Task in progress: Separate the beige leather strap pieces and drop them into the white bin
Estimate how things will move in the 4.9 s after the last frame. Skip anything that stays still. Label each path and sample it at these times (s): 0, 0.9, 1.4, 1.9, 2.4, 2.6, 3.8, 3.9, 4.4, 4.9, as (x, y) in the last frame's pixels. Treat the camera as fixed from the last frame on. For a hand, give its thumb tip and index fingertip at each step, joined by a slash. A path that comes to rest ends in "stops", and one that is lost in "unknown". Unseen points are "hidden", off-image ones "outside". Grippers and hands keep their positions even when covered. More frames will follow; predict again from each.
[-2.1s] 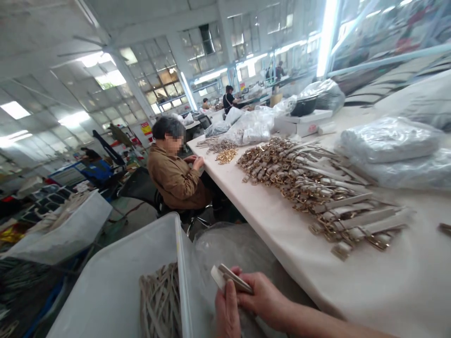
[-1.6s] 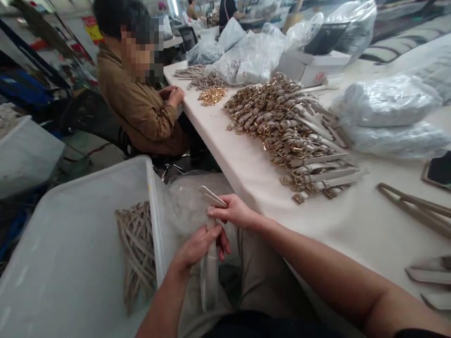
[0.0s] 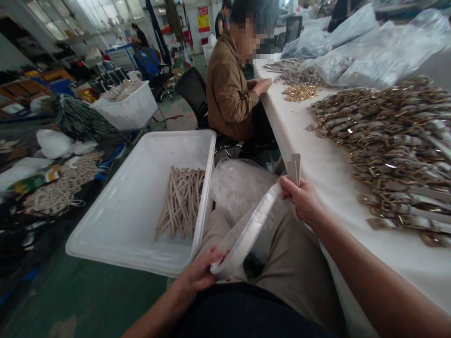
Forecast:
beige leather strap in clear sleeve: (248, 232) (142, 194) hidden hidden hidden hidden hidden hidden hidden hidden
beige leather strap: (292, 173) (308, 166) (307, 169) (301, 166) (295, 166) (294, 166) (282, 177) (278, 180) (283, 177) (277, 176)
beige leather strap: (297, 168) (313, 162) (314, 167) (313, 166) (306, 166) (305, 166) (286, 175) (283, 178) (287, 175) (280, 175)
clear plastic sleeve: hidden hidden hidden hidden hidden hidden (258, 185) (266, 188) (270, 199) (267, 193)
left hand: (221, 249)/(228, 253) (145, 173)/(140, 159) unknown
right hand: (278, 176)/(283, 185) (299, 166)/(291, 170) (308, 169)/(293, 173) (297, 171)/(294, 173) (294, 171)/(291, 174) (294, 171)/(289, 174) (272, 181)/(269, 184) (267, 185)/(267, 190) (274, 186)/(275, 187) (267, 190)/(270, 191)

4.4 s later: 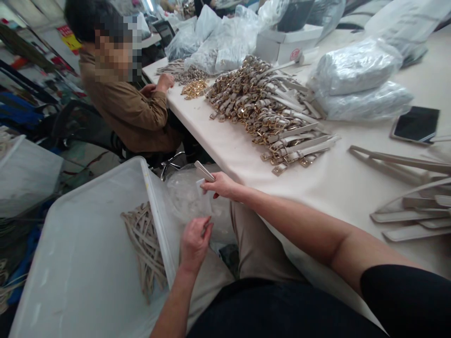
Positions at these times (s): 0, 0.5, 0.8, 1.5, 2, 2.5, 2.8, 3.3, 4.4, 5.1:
beige leather strap: (204, 175) (199, 177) (204, 178) (201, 177) (196, 186) (192, 199) (193, 201) (196, 196) (191, 214) (190, 214)
beige leather strap: (206, 171) (201, 174) (206, 175) (203, 174) (197, 180) (195, 196) (195, 196) (198, 193) (194, 203) (195, 203)
clear plastic sleeve: (205, 199) (200, 196) (207, 200) (208, 205) (175, 211) (177, 206) (177, 205) (174, 204) (176, 212) (179, 217)
left hand: (212, 225)/(212, 222) (209, 210)/(201, 204) (216, 210)/(216, 212) (221, 228)/(221, 225) (176, 201)/(176, 209) (174, 197)/(176, 203) (174, 197)/(177, 202) (177, 201)/(178, 203) (176, 204)/(176, 207) (186, 211)/(187, 212)
right hand: (201, 187)/(202, 188) (198, 193)/(200, 193) (202, 191)/(203, 192) (199, 189)/(201, 189) (195, 188)/(198, 197) (193, 210)/(194, 213) (194, 211)/(195, 214) (196, 208)/(201, 211) (192, 218)/(195, 217) (191, 219)/(197, 216)

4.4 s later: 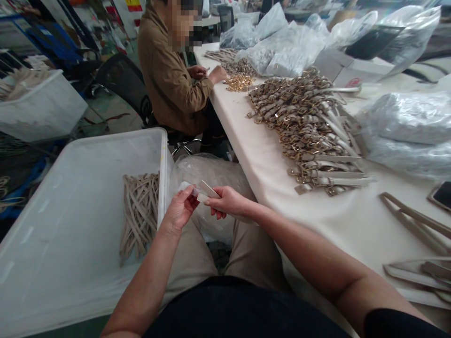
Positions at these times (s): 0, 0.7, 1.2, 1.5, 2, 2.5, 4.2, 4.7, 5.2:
beige leather strap: (204, 199) (204, 198) (193, 196) (164, 202) (122, 229) (122, 227) (178, 214) (178, 212) (194, 245)
beige leather strap: (211, 190) (211, 190) (209, 189) (206, 196) (164, 214) (171, 216) (199, 210) (198, 209) (185, 227)
clear plastic sleeve: (190, 192) (192, 198) (186, 194) (148, 201) (103, 230) (90, 226) hidden hidden (194, 245)
left hand: (193, 185)/(192, 188) (202, 194)/(200, 196) (203, 194)/(203, 196) (158, 199)/(157, 197) (134, 227)/(137, 223) (132, 227)/(140, 224) unknown
right hand: (204, 203)/(208, 203) (203, 203)/(209, 203) (203, 202)/(211, 203) (201, 210)/(209, 211) (154, 235)/(171, 233) (166, 233)/(179, 233) (204, 223)/(211, 224) (203, 217)/(207, 222) (178, 237)/(167, 239)

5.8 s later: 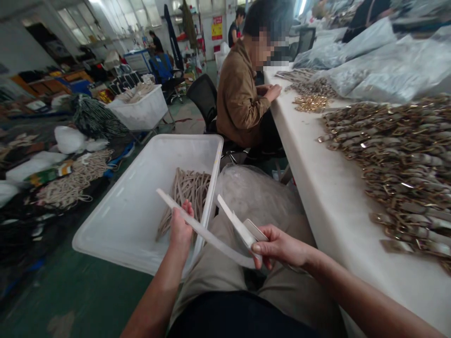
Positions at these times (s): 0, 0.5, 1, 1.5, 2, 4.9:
beige leather strap: (218, 244) (246, 231) (244, 233) (246, 245) (250, 229) hidden
beige leather strap: (255, 231) (256, 213) (273, 198) (271, 199) (294, 185) outside
clear plastic sleeve: (218, 244) (246, 231) (244, 233) (246, 245) (250, 231) hidden
left hand: (180, 206)/(183, 204) (242, 206)/(242, 204) (248, 208)/(246, 211) (266, 220)/(267, 227) unknown
right hand: (252, 247)/(254, 253) (243, 220)/(243, 225) (259, 200)/(254, 207) (258, 209)/(262, 215) (274, 190)/(278, 199) outside

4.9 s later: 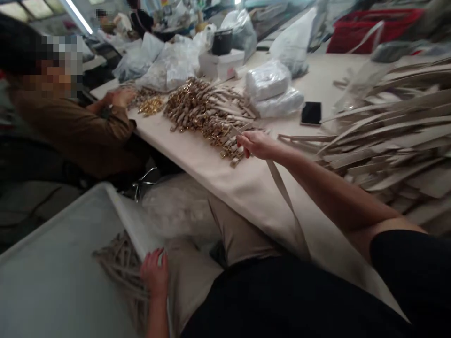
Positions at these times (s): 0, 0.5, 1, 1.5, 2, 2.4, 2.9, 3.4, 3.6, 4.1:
beige leather strap: (243, 141) (197, 163) (197, 164) (196, 164) (194, 164) (179, 194) (177, 194) (180, 189) (178, 194) (181, 202)
clear plastic sleeve: hidden hidden hidden (160, 217) (156, 201) (152, 192) (178, 208) (186, 209) (187, 212) (164, 224)
left hand: (167, 251)/(173, 246) (186, 221)/(181, 220) (178, 217)/(181, 220) (163, 216)/(164, 215) (160, 201)/(154, 199) (156, 194)/(146, 188) (172, 203)/(175, 201) (200, 224)/(197, 219) (205, 227)/(205, 224) (166, 218)/(168, 225)
right hand: (233, 139)/(240, 150) (195, 166)/(199, 174) (195, 167)/(200, 177) (196, 168)/(199, 176) (197, 169)/(197, 176) (180, 198)/(178, 206) (177, 200)/(174, 206) (179, 196)/(175, 200) (179, 199)/(176, 204) (183, 204)/(188, 216)

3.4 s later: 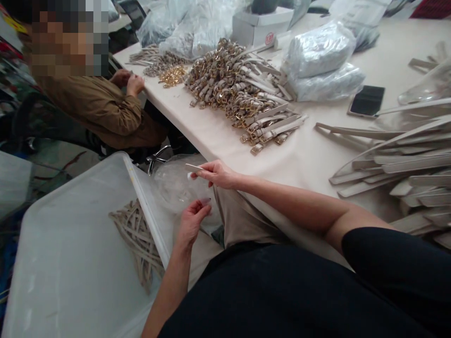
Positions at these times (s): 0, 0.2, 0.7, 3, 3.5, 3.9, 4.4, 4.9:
beige leather strap: (195, 167) (193, 172) (194, 180) (193, 184) (192, 184) (196, 180) (192, 183) (191, 187)
clear plastic sleeve: (199, 189) (199, 192) (175, 199) hidden hidden hidden (165, 193) (174, 189)
left hand: (211, 206)/(208, 201) (215, 210)/(215, 207) (178, 194)/(178, 201) unknown
right hand: (194, 174)/(189, 178) (193, 177)/(189, 181) (196, 183)/(200, 196) (191, 189)/(193, 200) (192, 188)/(194, 196) (191, 179)/(194, 190) (193, 186)/(203, 196) (194, 191)/(203, 200)

